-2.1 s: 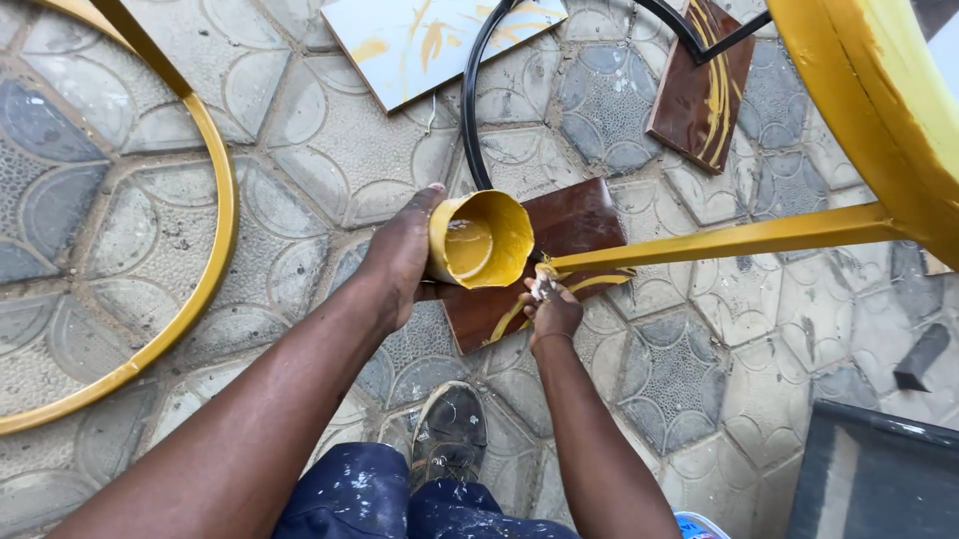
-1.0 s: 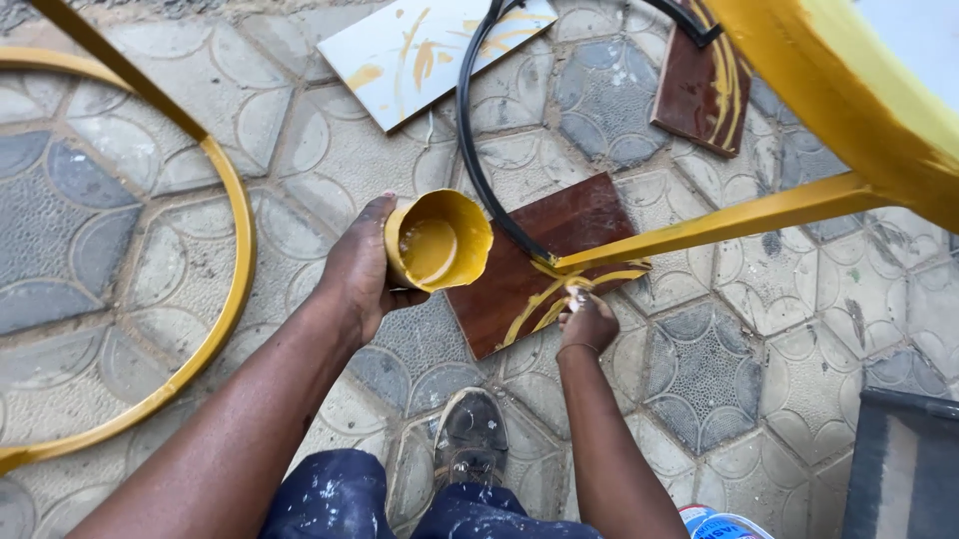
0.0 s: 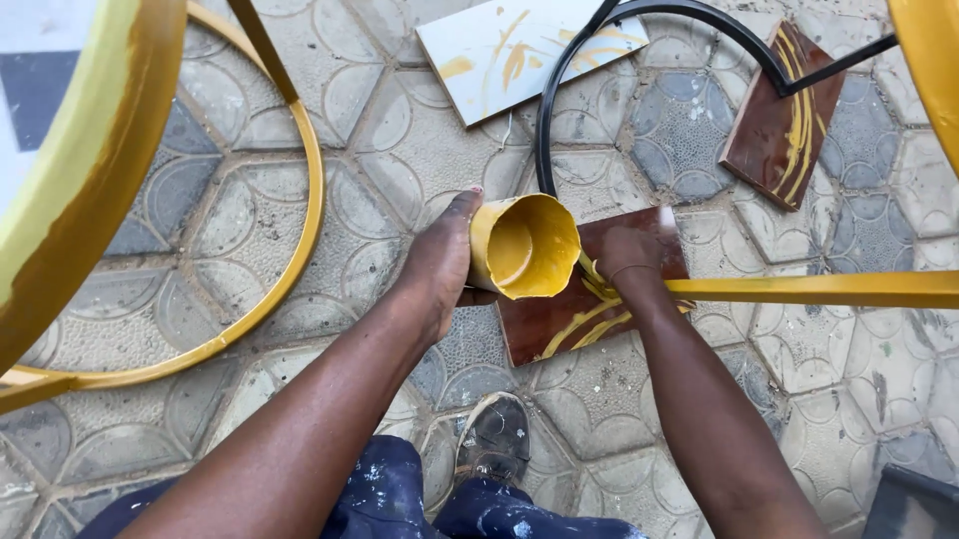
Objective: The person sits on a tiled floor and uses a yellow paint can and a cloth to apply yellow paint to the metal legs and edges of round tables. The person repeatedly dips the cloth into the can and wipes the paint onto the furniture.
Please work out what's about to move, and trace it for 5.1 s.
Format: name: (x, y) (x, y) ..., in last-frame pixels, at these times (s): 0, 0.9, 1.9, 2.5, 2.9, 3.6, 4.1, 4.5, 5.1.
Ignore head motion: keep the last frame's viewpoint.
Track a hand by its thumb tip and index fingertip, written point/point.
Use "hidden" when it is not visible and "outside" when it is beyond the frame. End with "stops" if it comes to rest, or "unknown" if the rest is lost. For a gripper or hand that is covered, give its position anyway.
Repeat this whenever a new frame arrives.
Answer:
yellow paint can: (524, 247) (501, 237) (502, 244) (500, 222) (491, 212) (505, 198) (542, 234) (535, 248) (525, 247)
paint-soaked cloth pad: (589, 269) (582, 259) (596, 262) hidden hidden hidden (587, 329) (597, 291) (618, 257)
left hand: (475, 189)/(499, 224) (445, 186)/(474, 222) (450, 188)/(474, 226) (447, 172)/(472, 207) (428, 162)/(462, 198) (443, 156)/(474, 188) (483, 187)/(509, 220) (481, 190)/(508, 226) (473, 193)/(497, 228)
right hand: (607, 261)/(611, 263) (602, 264)/(608, 259) (588, 270)/(598, 264) (548, 236)/(550, 230) (547, 255)/(550, 263) (557, 252)/(560, 260) (572, 328)/(593, 319) (599, 298)/(597, 297) (613, 269)/(621, 248)

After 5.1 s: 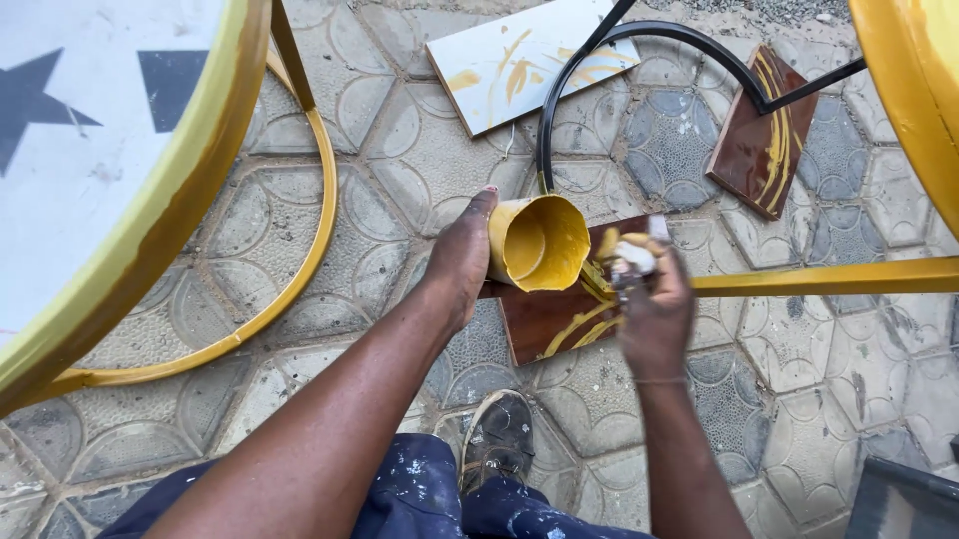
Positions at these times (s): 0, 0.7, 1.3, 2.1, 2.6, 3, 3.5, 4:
yellow paint can: (538, 243) (556, 260) (568, 260) (579, 265) (575, 264) (572, 262) (578, 262) (608, 272)
paint-soaked cloth pad: (623, 253) (549, 263) (589, 281) (610, 292) (601, 294) (602, 270) (604, 306) (649, 333)
left hand: (491, 191)/(511, 225) (522, 202)/(543, 233) (540, 197)/(549, 238) (560, 195)/(561, 245) (554, 193)/(556, 243) (549, 194)/(551, 243) (549, 195)/(552, 243) (577, 204)/(587, 232)
right hand: (619, 264)/(625, 245) (569, 272)/(546, 259) (621, 284)/(602, 265) (641, 277)/(617, 278) (631, 277)/(602, 268) (629, 284)/(622, 267) (624, 289)/(603, 280) (666, 298)/(639, 304)

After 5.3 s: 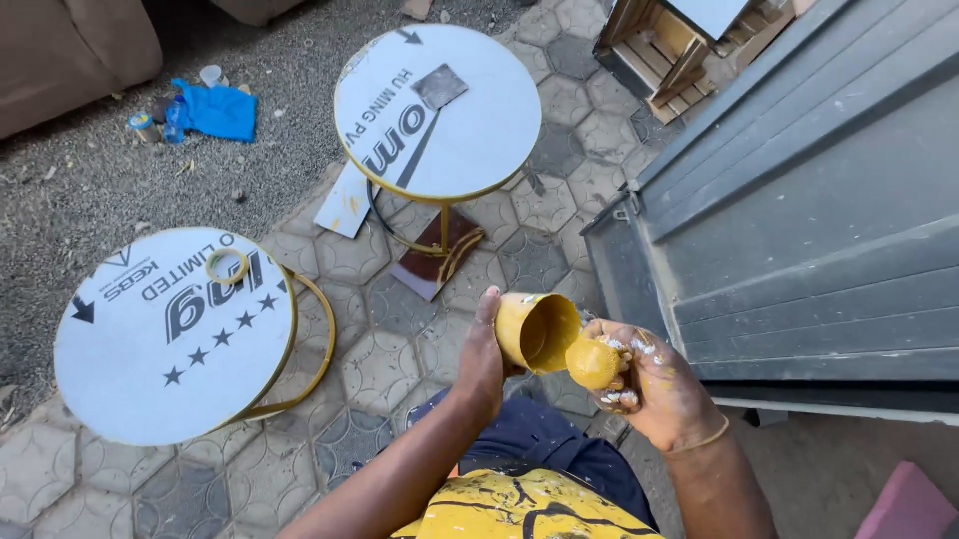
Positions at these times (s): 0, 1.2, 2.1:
yellow paint can: (536, 331) (711, 379) (609, 391)
paint-soaked cloth pad: (593, 361) (775, 430) (663, 450)
left hand: (490, 291)/(521, 311) (694, 321)/(688, 346) (590, 333)/(590, 358)
right hand: (615, 327)/(588, 342) (804, 390)/(770, 404) (683, 403)/(655, 421)

